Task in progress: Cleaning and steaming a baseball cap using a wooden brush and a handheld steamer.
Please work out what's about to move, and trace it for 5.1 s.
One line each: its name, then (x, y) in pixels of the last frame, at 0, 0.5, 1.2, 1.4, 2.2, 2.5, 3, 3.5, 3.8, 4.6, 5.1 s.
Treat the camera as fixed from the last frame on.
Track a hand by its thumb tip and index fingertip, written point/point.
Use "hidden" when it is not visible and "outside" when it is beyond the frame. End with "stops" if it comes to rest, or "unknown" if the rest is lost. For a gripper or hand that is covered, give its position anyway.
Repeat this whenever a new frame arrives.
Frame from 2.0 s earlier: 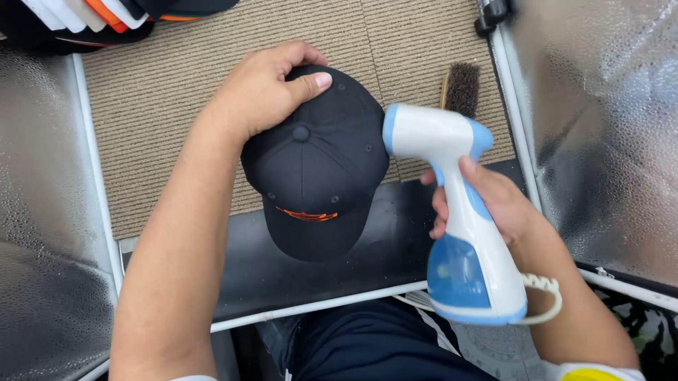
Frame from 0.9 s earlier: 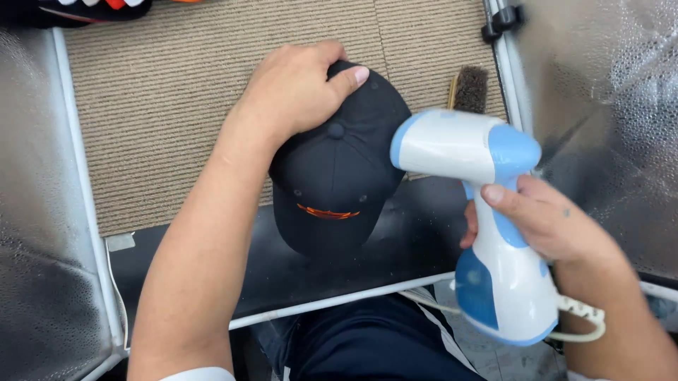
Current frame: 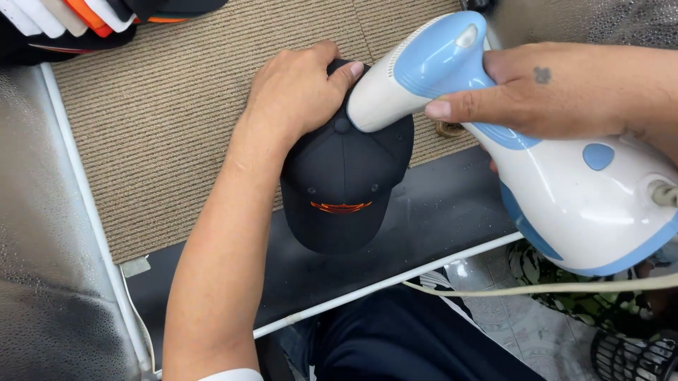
black baseball cap with orange logo: (342, 159) (340, 156) (342, 153) (341, 156) (317, 144) (317, 144) (327, 143) stops
white and blue handheld steamer: (509, 138) (513, 208) (471, 144) (480, 190) (454, 170) (460, 170) (445, 195) (451, 211) (462, 146) (192, 181) (53, 172)
left hand: (355, 64)/(332, 71) (353, 63)/(330, 70) (352, 65)/(331, 65) (352, 66)/(330, 72) (295, 40)/(275, 61) (293, 44)/(277, 65) (292, 42)/(274, 63) (291, 42)/(273, 65) (291, 43)/(276, 68) (203, 282)/(176, 250) (200, 228)/(156, 216)
right hand: (427, 111)/(509, 134) (495, 177)/(473, 188) (464, 98)/(424, 134) (476, 149)/(433, 173) (424, 184)/(464, 197) (435, 184)/(459, 202) (457, 171)/(418, 172) (453, 187)/(428, 200) (459, 115)/(443, 137) (183, 261)/(182, 214) (51, 210)/(67, 166)

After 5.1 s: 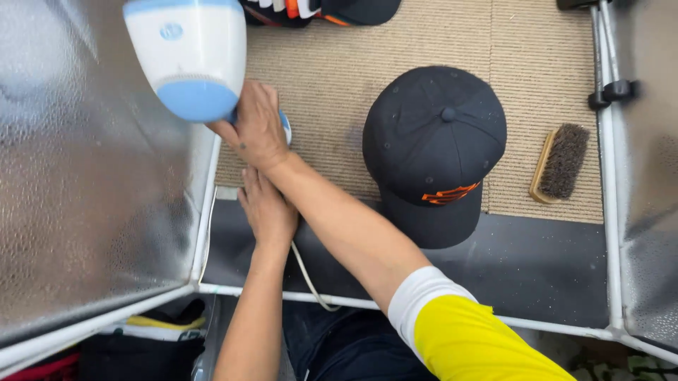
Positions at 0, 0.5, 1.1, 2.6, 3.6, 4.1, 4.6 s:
black baseball cap with orange logo: (434, 152) (434, 152) (430, 151) (469, 140) (445, 162) (457, 159) (449, 147)
white and blue handheld steamer: (212, 95) (227, 82) (224, 89) stops
wooden bristle brush: (559, 163) (559, 163) (555, 160) (554, 151) (426, 86) (421, 80) (445, 94)
left hand: (287, 184)/(261, 158) (281, 178)/(270, 156) (391, 212)/(381, 188) (465, 191)/(445, 165) stops
right hand: (208, 117)/(232, 91) (248, 163)/(254, 111) (542, 139)/(582, 118) (543, 182)/(565, 152) (442, 102)/(434, 81) (436, 89)/(427, 78) (473, 111)/(456, 96)

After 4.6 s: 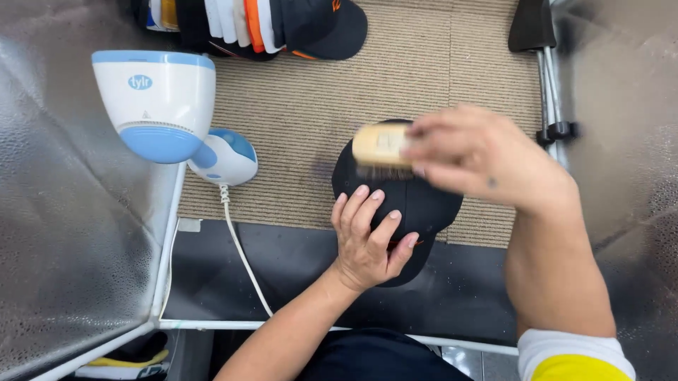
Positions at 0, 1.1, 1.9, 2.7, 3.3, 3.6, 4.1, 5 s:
black baseball cap with orange logo: (398, 198) (397, 185) (401, 186) (399, 195) (394, 188) (392, 186) (393, 196) (413, 208)
wooden bristle brush: (394, 148) (385, 142) (440, 106) (479, 185) (485, 209) (425, 219) (461, 206) (373, 166)
left hand: (413, 235)/(397, 214) (417, 231)/(403, 210) (415, 235)/(402, 215) (381, 242)/(353, 211) (356, 252)/(348, 244) (357, 251)/(349, 243) (357, 252)/(348, 241) (397, 206)/(343, 134)
right hand: (419, 166)/(405, 151) (408, 166)/(401, 156) (442, 115)/(445, 124) (496, 192)/(500, 174) (460, 234)/(481, 216) (441, 249)/(450, 238) (451, 241)/(465, 217) (373, 279)/(382, 250)

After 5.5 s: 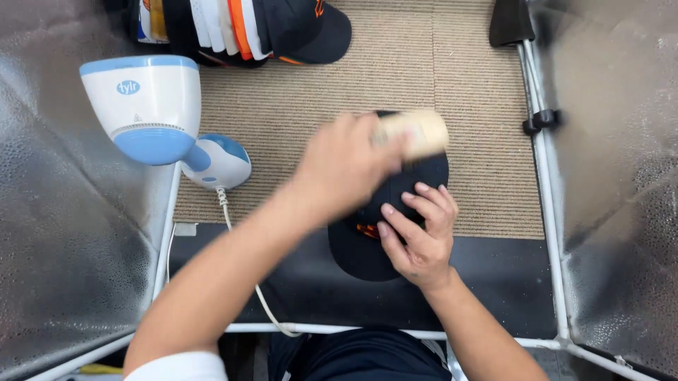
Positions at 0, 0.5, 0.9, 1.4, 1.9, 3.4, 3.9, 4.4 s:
wooden bristle brush: (403, 138) (407, 136) (411, 134) (316, 142) (302, 185) (359, 278) (405, 297) (381, 261)
left hand: (397, 158)/(404, 134) (366, 113)/(356, 114) (391, 153)/(397, 127) (322, 151)/(314, 149) (317, 199)/(298, 170) (343, 285)/(350, 275) (396, 303)/(400, 296) (353, 255)/(369, 253)
right hand: (382, 222)/(386, 209) (384, 216)/(385, 209) (383, 218)/(385, 209) (382, 220)/(385, 206) (369, 112)/(365, 102) unknown

